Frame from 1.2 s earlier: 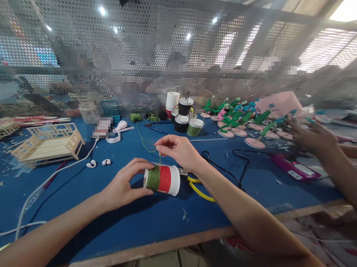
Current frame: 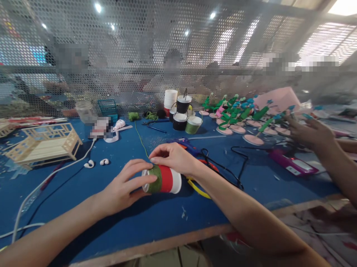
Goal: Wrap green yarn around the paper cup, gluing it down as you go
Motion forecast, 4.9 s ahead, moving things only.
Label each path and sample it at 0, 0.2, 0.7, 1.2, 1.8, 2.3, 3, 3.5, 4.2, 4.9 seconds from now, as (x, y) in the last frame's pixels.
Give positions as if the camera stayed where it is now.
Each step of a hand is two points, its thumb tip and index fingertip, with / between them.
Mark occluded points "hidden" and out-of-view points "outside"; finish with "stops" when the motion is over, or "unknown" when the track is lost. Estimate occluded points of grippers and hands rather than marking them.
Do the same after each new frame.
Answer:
red and white paper cup: (162, 180) (162, 179) (162, 178) (154, 165) (159, 178) (162, 183) (160, 181) (154, 166) (150, 164) (150, 165)
blue hot glue gun: (187, 146) (187, 146) (187, 146) (187, 146) (187, 146) (187, 146) (184, 144) (183, 143) (184, 140) (180, 150)
green yarn strand: (145, 149) (145, 148) (144, 148) (141, 144) (145, 151) (148, 143) (144, 148) (141, 142) stops
left hand: (150, 187)/(156, 179) (148, 186)/(157, 180) (149, 185)/(157, 177) (147, 179)/(144, 155) (150, 188)/(153, 171) (149, 191)/(155, 176) (148, 188)/(155, 171) (144, 175)/(147, 162) (138, 169)/(146, 162) (136, 169)/(146, 161)
right hand: (150, 161)/(150, 160) (150, 160)/(150, 160) (150, 153)/(148, 155) (153, 164)/(151, 155) (153, 159)/(156, 168) (152, 158)/(156, 159) (163, 139)/(164, 144) (185, 150)/(188, 150) (176, 151)/(177, 155) (174, 160)/(186, 165)

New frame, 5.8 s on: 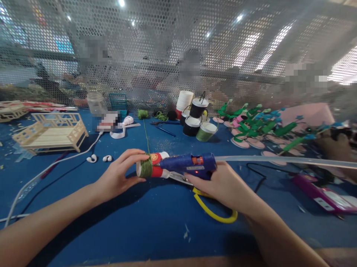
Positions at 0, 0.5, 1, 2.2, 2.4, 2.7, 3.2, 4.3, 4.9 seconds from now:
red and white paper cup: (153, 166) (152, 165) (152, 167) (153, 167) (152, 165) (153, 166) (158, 173) (152, 165) (157, 172)
left hand: (144, 174)/(149, 158) (144, 175)/(148, 158) (143, 175)/(148, 159) (143, 174)/(150, 162) (143, 174)/(148, 158) (143, 174)/(148, 160) (142, 175)/(153, 171) (145, 176)/(147, 158) (141, 175)/(152, 171)
right hand: (183, 174)/(191, 181) (184, 175)/(189, 179) (187, 174)/(192, 180) (186, 172)/(190, 178) (186, 174)/(191, 180) (186, 173)/(190, 178) (184, 168)/(187, 172) (185, 173)/(188, 178) (184, 168)/(189, 173)

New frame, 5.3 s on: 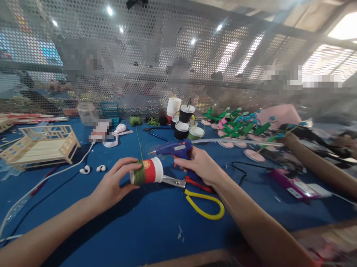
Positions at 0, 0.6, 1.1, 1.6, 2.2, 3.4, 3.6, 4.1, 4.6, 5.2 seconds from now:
red and white paper cup: (147, 172) (152, 179) (159, 191) (159, 192) (162, 197) (157, 190) (155, 192) (156, 191) (159, 198) (159, 196)
blue hot glue gun: (176, 150) (175, 152) (182, 156) stops
green yarn strand: (140, 145) (139, 151) (147, 153) (156, 144) (152, 151) (148, 154) (146, 154) (146, 154) stops
left hand: (137, 180)/(141, 167) (138, 184)/(147, 180) (140, 194)/(153, 193) (148, 206)/(152, 180) (148, 205)/(155, 189) (151, 196)/(147, 175) (152, 195)/(148, 180) (150, 202)/(150, 179) (152, 208)/(159, 184) (152, 207)/(156, 185)
right hand: (173, 159)/(179, 158) (172, 151)/(174, 158) (150, 169)/(152, 168) (161, 153)/(164, 157) (155, 161)/(159, 166) (153, 169)/(156, 173) (153, 171)/(154, 174) (151, 170)/(153, 175) (147, 173)/(151, 175) (144, 170)/(147, 173)

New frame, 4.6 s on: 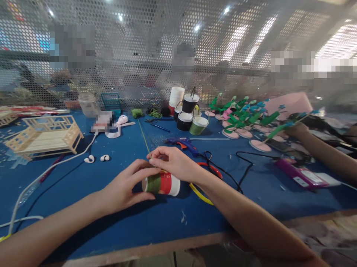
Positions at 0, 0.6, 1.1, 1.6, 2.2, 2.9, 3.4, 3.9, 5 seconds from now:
red and white paper cup: (162, 184) (162, 182) (157, 172) (154, 167) (151, 166) (151, 167) (150, 167) (150, 166) (148, 163)
blue hot glue gun: (185, 144) (185, 144) (185, 144) (181, 134) (181, 146) (181, 152) (180, 153) (181, 155) (181, 160)
green yarn strand: (146, 142) (145, 143) (145, 142) (142, 140) (141, 139) stops
left hand: (154, 194)/(161, 171) (155, 193)/(159, 172) (150, 183)/(151, 164) (146, 178)/(148, 160) (144, 175)/(147, 160) (143, 175)/(147, 161) (145, 177)/(146, 159) (145, 176)/(145, 157) (144, 171)/(143, 154)
right hand: (150, 161)/(153, 163) (147, 158)/(149, 161) (191, 132)/(191, 136) (185, 146)/(185, 143) (181, 162)/(183, 164) (175, 164)/(185, 172) (175, 165)/(189, 173) (175, 165)/(186, 171) (176, 170)/(181, 173)

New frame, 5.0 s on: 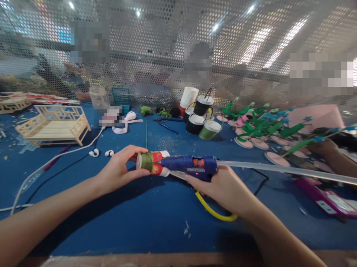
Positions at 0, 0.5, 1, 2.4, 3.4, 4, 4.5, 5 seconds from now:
red and white paper cup: (153, 163) (153, 164) (157, 169) (157, 168) (160, 173) (163, 178) stops
blue hot glue gun: (193, 165) (193, 165) (194, 160) (186, 146) hidden (198, 150) stops
green yarn strand: (147, 136) (146, 136) (148, 137) (145, 138) (160, 129) (156, 136) (154, 138) (154, 137)
left hand: (149, 171)/(149, 153) (149, 172)/(149, 153) (150, 179)/(153, 159) (150, 181)/(152, 162) (153, 184)/(153, 161) (155, 192)/(157, 167) (153, 192)/(158, 171) (153, 188)/(159, 169)
right hand: (184, 174)/(188, 178) (183, 174)/(186, 176) (183, 169)/(193, 176) (188, 147)/(192, 151) (162, 140)/(166, 147) (156, 145)/(161, 153) (155, 152)/(161, 159) (157, 153)/(164, 160)

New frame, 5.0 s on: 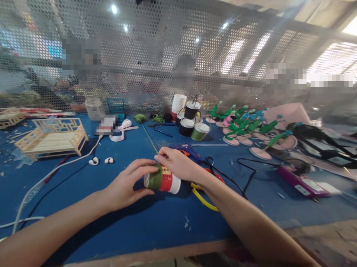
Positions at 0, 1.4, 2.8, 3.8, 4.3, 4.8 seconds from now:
red and white paper cup: (163, 180) (163, 179) (163, 179) (159, 170) stops
blue hot glue gun: (189, 151) (189, 151) (189, 151) (187, 143) (190, 155) (188, 156)
left hand: (154, 188)/(158, 170) (155, 190)/(156, 169) (152, 186)/(161, 173) (146, 175)/(155, 166) stops
right hand: (155, 156)/(162, 162) (155, 159)/(159, 164) (156, 153)/(160, 156) (185, 154)/(188, 150) (183, 165)/(192, 170) (183, 166)/(190, 170)

